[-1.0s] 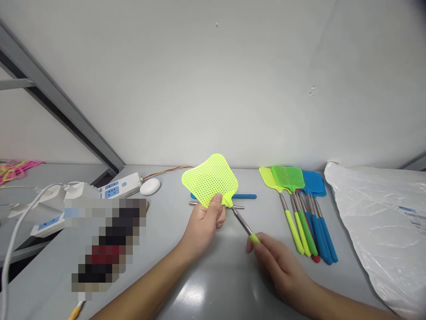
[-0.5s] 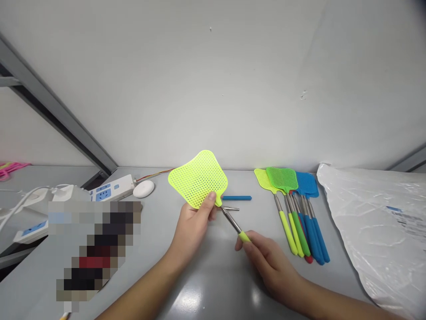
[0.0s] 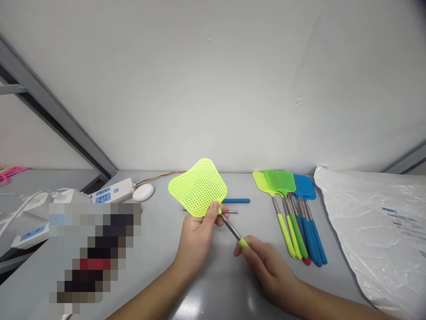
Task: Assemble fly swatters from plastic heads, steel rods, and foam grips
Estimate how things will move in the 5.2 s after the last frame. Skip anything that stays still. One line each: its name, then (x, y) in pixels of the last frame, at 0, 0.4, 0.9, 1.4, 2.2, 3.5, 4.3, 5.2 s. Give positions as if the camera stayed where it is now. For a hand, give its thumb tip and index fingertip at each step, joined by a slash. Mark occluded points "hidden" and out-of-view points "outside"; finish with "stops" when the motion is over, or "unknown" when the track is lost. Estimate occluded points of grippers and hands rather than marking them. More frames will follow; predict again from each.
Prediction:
neon yellow telescopic fly swatter: (221, 214) (226, 211) (221, 209) (217, 207) (219, 211) (217, 212) (211, 202) (217, 203)
left hand: (216, 204)/(226, 209) (226, 209)/(238, 215) (219, 207)/(228, 217) (213, 203)/(225, 208) (214, 200)/(226, 204) (205, 195)/(217, 202) (202, 192)/(212, 193) (216, 200)/(225, 200)
right hand: (244, 247)/(238, 258) (244, 241)/(239, 256) (240, 243)/(238, 256) (247, 234)/(238, 254) (244, 245)/(243, 261) (243, 240)/(235, 259) (247, 227)/(239, 241) (255, 221)/(256, 232)

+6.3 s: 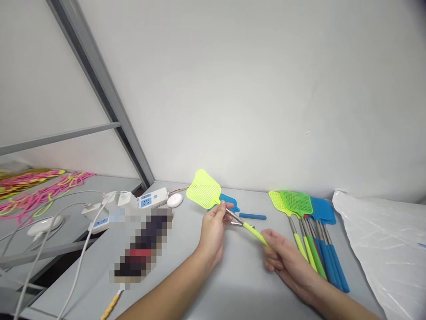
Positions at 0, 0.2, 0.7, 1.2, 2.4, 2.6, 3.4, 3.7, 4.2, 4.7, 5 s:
neon yellow telescopic fly swatter: (228, 212) (220, 206) (222, 206) (217, 204) (220, 206) (219, 205) (210, 198) (203, 196) (196, 195) (202, 200) (203, 204)
left hand: (223, 201)/(230, 205) (212, 194)/(218, 197) (228, 204)/(238, 211) (223, 201)/(230, 207) (228, 205)/(241, 211) (227, 205)/(239, 211) (230, 207)/(242, 219) (214, 198)/(226, 209) (228, 206)/(238, 216) (238, 211)/(249, 227) (224, 205)/(236, 212)
right hand: (267, 233)/(266, 243) (268, 234)/(267, 244) (269, 231)/(268, 241) (273, 229)/(276, 242) (262, 245)/(256, 248) (262, 244)/(256, 248) (263, 247)/(260, 254) (262, 248)/(257, 250) (265, 241)/(259, 239) (261, 244)/(264, 254) (260, 244)/(266, 255)

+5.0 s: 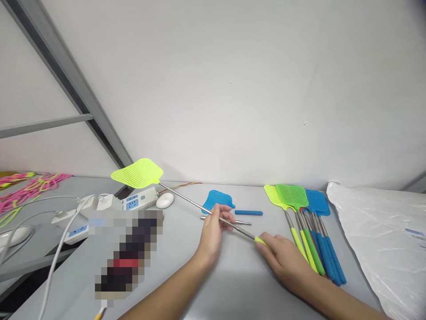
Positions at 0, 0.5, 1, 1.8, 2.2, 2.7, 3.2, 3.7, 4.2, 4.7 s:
neon yellow telescopic fly swatter: (196, 204) (191, 202) (183, 195) (185, 195) (189, 195) (179, 193) (180, 197) (183, 194) (181, 188) (185, 199)
left hand: (218, 205)/(231, 211) (232, 210)/(231, 229) (206, 193)/(207, 213) (230, 209)/(232, 230) (234, 212)/(232, 234) (201, 192)/(199, 210) (193, 188)/(193, 206) (238, 213)/(231, 236) (219, 199)/(219, 218) (228, 209)/(227, 232)
right hand: (258, 242)/(264, 253) (258, 243)/(264, 254) (258, 242)/(266, 254) (255, 246)/(254, 244) (254, 244)/(259, 256) (257, 245)/(263, 258) (260, 248)/(266, 260) (263, 247)/(268, 257) (265, 248)/(273, 259) (268, 254)/(282, 272)

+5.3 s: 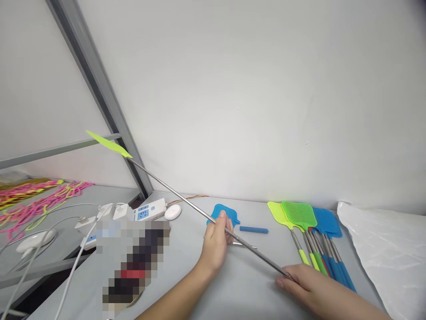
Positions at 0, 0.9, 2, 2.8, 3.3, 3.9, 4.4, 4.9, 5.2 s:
neon yellow telescopic fly swatter: (194, 206) (180, 172) (159, 186) (152, 180) (160, 187) (172, 183) (176, 181) (185, 179) (192, 181)
left hand: (224, 211)/(224, 236) (227, 197)/(235, 214) (198, 197)/(207, 201) (216, 203)/(221, 208) (255, 234)/(258, 242) (233, 216)/(239, 227) (246, 226)/(252, 235) (221, 209)/(227, 216) (237, 223)/(243, 229)
right hand: (276, 277)/(289, 297) (272, 252)/(284, 269) (282, 235)/(279, 235) (282, 242)/(280, 245) (274, 257)/(273, 262) (275, 257)/(272, 263) (271, 258)/(271, 269) (269, 261)/(271, 274) (270, 265)/(273, 281)

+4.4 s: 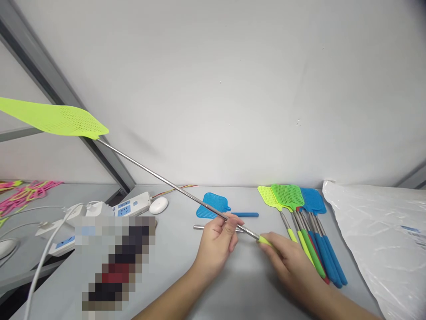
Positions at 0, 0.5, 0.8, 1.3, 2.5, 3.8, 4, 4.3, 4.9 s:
neon yellow telescopic fly swatter: (153, 173) (163, 171) (173, 173) (180, 177) (196, 196) (217, 210) (218, 210) (238, 225) (232, 219)
left hand: (235, 216)/(242, 224) (208, 201)/(215, 207) (226, 213)/(233, 218) (217, 207)/(228, 208) (200, 196)/(211, 206) (207, 200)/(221, 200) (211, 201)/(223, 206) (235, 218)/(243, 223) (213, 200)/(220, 197)
right hand: (261, 244)/(261, 254) (260, 246)/(262, 258) (260, 250)/(264, 264) (257, 250)/(257, 262) stops

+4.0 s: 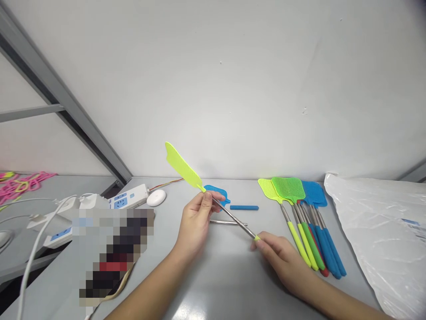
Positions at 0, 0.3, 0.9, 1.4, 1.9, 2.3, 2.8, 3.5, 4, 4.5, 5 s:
neon yellow telescopic fly swatter: (217, 203) (237, 218) (231, 212) (239, 218) (238, 210) (236, 211) (237, 211) (229, 205) (281, 197) (308, 207) (297, 212)
left hand: (209, 194)/(222, 199) (235, 211)/(242, 216) (212, 192)/(219, 189) (231, 208)/(234, 200) (235, 208)/(235, 215) (241, 216)/(247, 218) (234, 210)/(243, 209) (226, 201)/(234, 198) (274, 185)/(278, 192) (299, 210)/(298, 221) (227, 216)/(230, 217)
right hand: (257, 240)/(254, 254) (258, 240)/(256, 254) (258, 239)/(254, 255) (259, 240)/(256, 255) (257, 235)/(251, 248) (256, 239)/(250, 247) (254, 242)/(248, 245) (264, 226)/(257, 222) (307, 243)/(292, 235) (308, 243)/(306, 226) (282, 249)/(279, 229)

